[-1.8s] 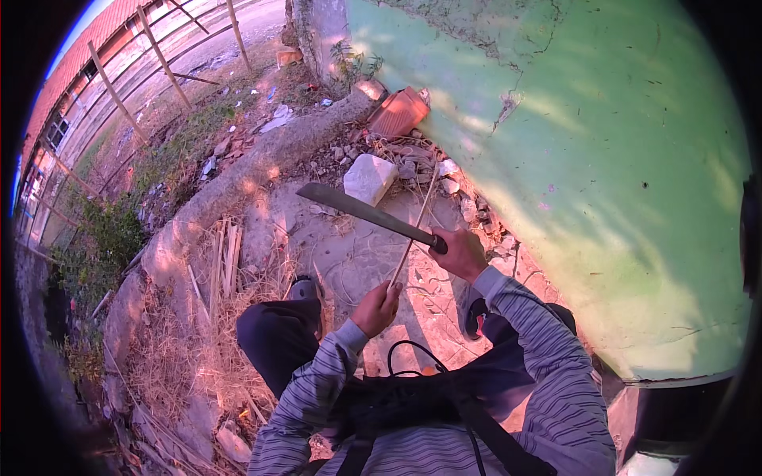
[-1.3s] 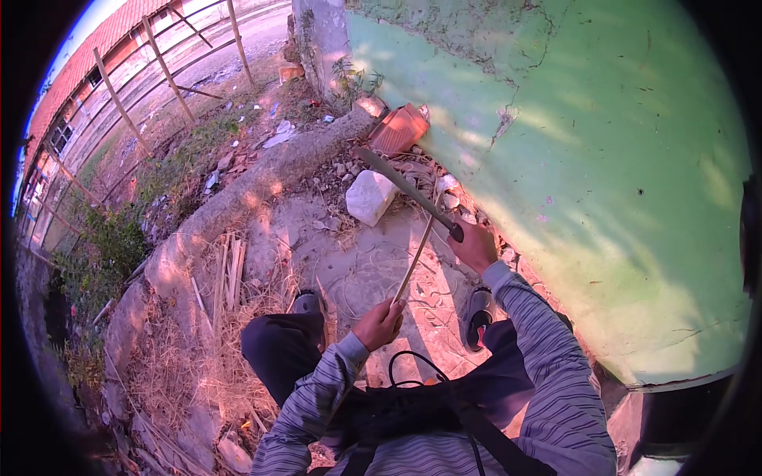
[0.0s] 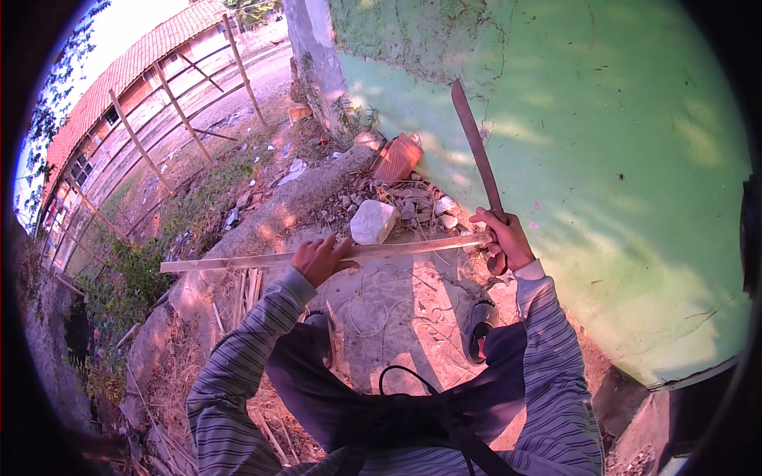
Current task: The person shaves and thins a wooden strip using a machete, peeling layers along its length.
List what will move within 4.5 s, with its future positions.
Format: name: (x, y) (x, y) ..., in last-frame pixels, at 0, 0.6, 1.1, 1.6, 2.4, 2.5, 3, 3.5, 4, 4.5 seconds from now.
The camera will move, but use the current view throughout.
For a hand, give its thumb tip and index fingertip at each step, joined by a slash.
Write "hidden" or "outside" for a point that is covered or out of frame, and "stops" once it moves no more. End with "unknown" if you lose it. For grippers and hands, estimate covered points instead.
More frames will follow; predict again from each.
machete with dark handle: (483, 167) (458, 251) (413, 289) (417, 281) (413, 263) (404, 261) (406, 261) (407, 238) (373, 297) (389, 300)
long thin wooden strip: (331, 253) (368, 243) (365, 278) (354, 272) (385, 286) (385, 290) (368, 307) (373, 286) (393, 256) (390, 282)
left hand: (356, 266)/(344, 243) (363, 258)/(349, 237) (392, 316)/(402, 319) (375, 319)/(378, 326) (376, 328)/(381, 344) (376, 329)/(382, 346) (351, 359)/(342, 359) (362, 364)/(348, 362) (399, 343)/(383, 340) (397, 361)/(384, 354)
right hand: (482, 211)/(476, 222) (438, 293)/(440, 296) (410, 326)/(413, 333) (421, 328)/(429, 335) (413, 307)/(419, 310) (411, 310)/(422, 316) (425, 308)/(438, 314) (439, 289)/(449, 290) (405, 334)/(414, 329) (403, 345)/(411, 347)

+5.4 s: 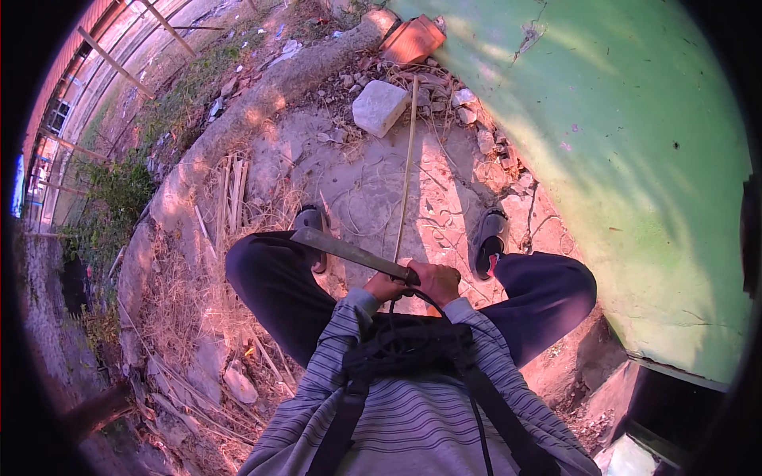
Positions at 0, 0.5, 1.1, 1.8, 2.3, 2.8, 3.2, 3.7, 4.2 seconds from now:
machete with dark handle: (357, 255) (360, 251) (359, 249) (361, 244) (386, 214) (372, 227) (367, 232) (370, 226) (370, 214)
left hand: (415, 288)/(411, 280) (412, 293)/(411, 277) (412, 290)/(409, 275) (414, 286)/(406, 270) (399, 274)/(403, 268) (400, 269)/(399, 274) (405, 273)/(403, 282) (403, 278)/(398, 280) (405, 279)/(394, 282)
right hand: (407, 280)/(413, 271) (408, 281)/(412, 269) (406, 283)/(411, 269) (404, 281)/(410, 270) (412, 266)/(418, 261) (408, 272)/(415, 264) (406, 273)/(413, 265) (408, 267)/(413, 262) (406, 258)/(412, 256)

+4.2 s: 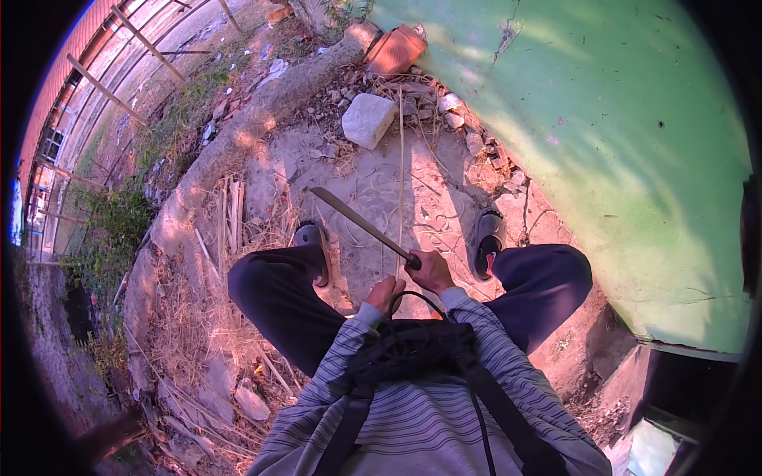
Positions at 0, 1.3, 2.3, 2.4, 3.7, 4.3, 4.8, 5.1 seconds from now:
machete with dark handle: (366, 225) (359, 206) (355, 206) (354, 202) (355, 212) (346, 227) (346, 240) (349, 228)
left hand: (405, 285)/(395, 289) (388, 294)/(385, 292) (380, 290)/(372, 291) (380, 289)/(373, 289) (397, 259)/(393, 267) (391, 260)/(388, 267) (390, 272)/(391, 275) (391, 275)/(392, 277)
right hand: (405, 265)/(411, 262) (403, 242)/(408, 240) (398, 241)/(404, 237) (399, 237)/(405, 233) (396, 246)/(402, 239) stops

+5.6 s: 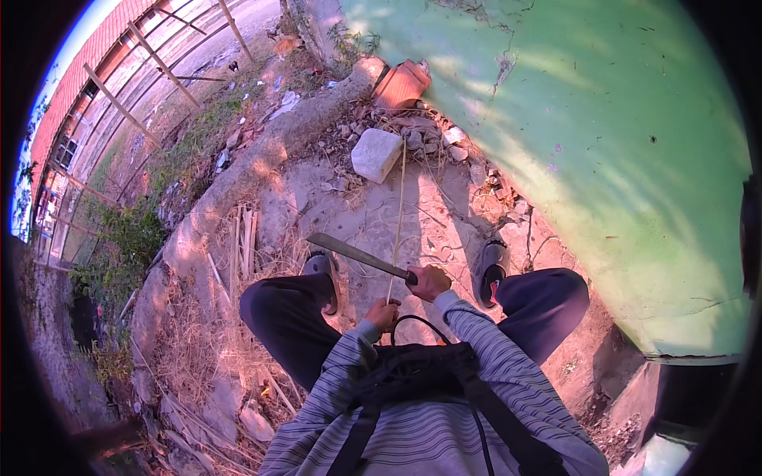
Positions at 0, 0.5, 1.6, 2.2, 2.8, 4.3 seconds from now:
machete with dark handle: (363, 257) (366, 258) (366, 248) (415, 222) (370, 258) (370, 245)
long thin wooden strip: (399, 226) (401, 230) (397, 226) (405, 230) (410, 231) (407, 241)
left hand: (397, 307)/(399, 303) (398, 307)/(401, 303) (392, 306)/(395, 302) (387, 311)/(376, 305) (399, 306)/(384, 308) (392, 316)/(385, 324)
right hand: (407, 282)/(410, 275) (410, 284)/(413, 278) (409, 280)/(413, 274) (425, 262)/(431, 262) (409, 290)/(413, 285) (413, 278)/(419, 274)

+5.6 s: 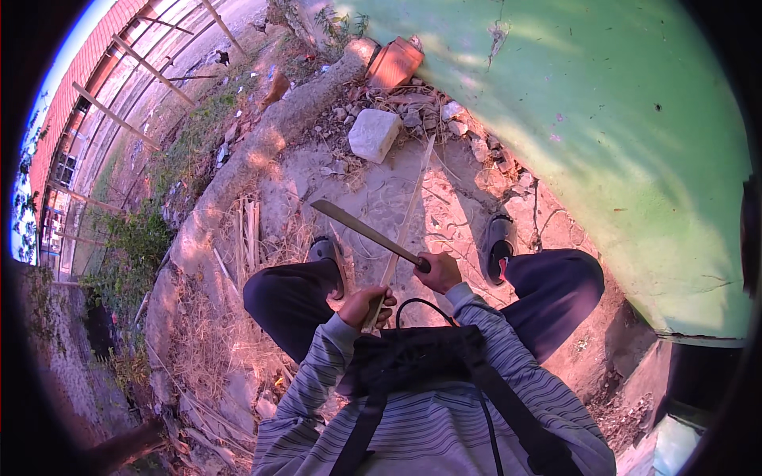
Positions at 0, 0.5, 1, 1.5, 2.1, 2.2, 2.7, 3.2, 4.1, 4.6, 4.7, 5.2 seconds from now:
machete with dark handle: (370, 233) (370, 233) (369, 243) (363, 246) (360, 259) (363, 237) (373, 229) (367, 244) (404, 217) (383, 230) (375, 238) (405, 221)
long thin wooden strip: (402, 231) (401, 230) (406, 224) (406, 222) (408, 225) (400, 225) (403, 231) (403, 235) (407, 243) (400, 246) (398, 246) (398, 257)
left hand: (383, 281)/(386, 294) (380, 282)/(380, 298) (392, 290)/(389, 308) (392, 291)/(386, 308) (391, 298)/(385, 312) (389, 300)/(385, 314) (386, 299)/(384, 315) (384, 306)/(381, 323) (383, 332)/(386, 332) (381, 331)/(382, 336) (377, 335)/(380, 338) (371, 344)/(371, 356)
right hand: (415, 268)/(420, 262) (413, 268)/(418, 264) (413, 274)/(416, 268) (409, 275)/(414, 269) (410, 278)/(414, 271) (410, 271)/(414, 265) (414, 264)/(419, 259) (413, 270)/(418, 265) (427, 259)/(432, 256) (420, 267)/(425, 263) (418, 267)/(423, 262) (432, 262)/(437, 258)

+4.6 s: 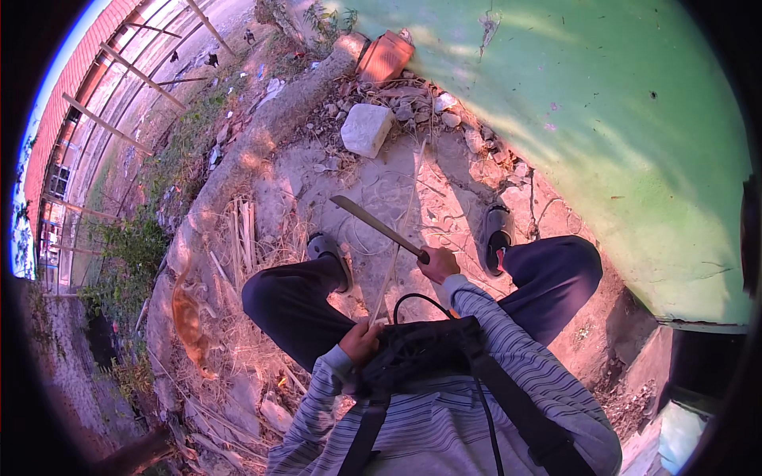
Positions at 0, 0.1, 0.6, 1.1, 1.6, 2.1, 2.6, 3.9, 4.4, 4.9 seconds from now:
machete with dark handle: (380, 226) (372, 235) (402, 216) (377, 236) (415, 185) (417, 153) (414, 124) (379, 249) (379, 252) (379, 258)
long thin wooden strip: (398, 242) (396, 241) (396, 253) (392, 259) (394, 228) (400, 197) (396, 176) (414, 211) stops
left hand: (382, 328)/(383, 333) (379, 332)/(381, 335) (372, 342)/(373, 354) (372, 351)/(363, 358) (363, 348)/(352, 353) (357, 355)/(338, 339) (354, 302)/(344, 301) (412, 278)/(404, 297) (408, 282)/(406, 298) (405, 282)/(405, 297)
right hand: (418, 262)/(423, 257) (416, 261)/(421, 256) (431, 256)/(435, 252) (412, 263)/(419, 260) (406, 226)/(409, 229) (401, 209)/(406, 208) (407, 177)/(411, 184) (413, 270)/(432, 272) stops

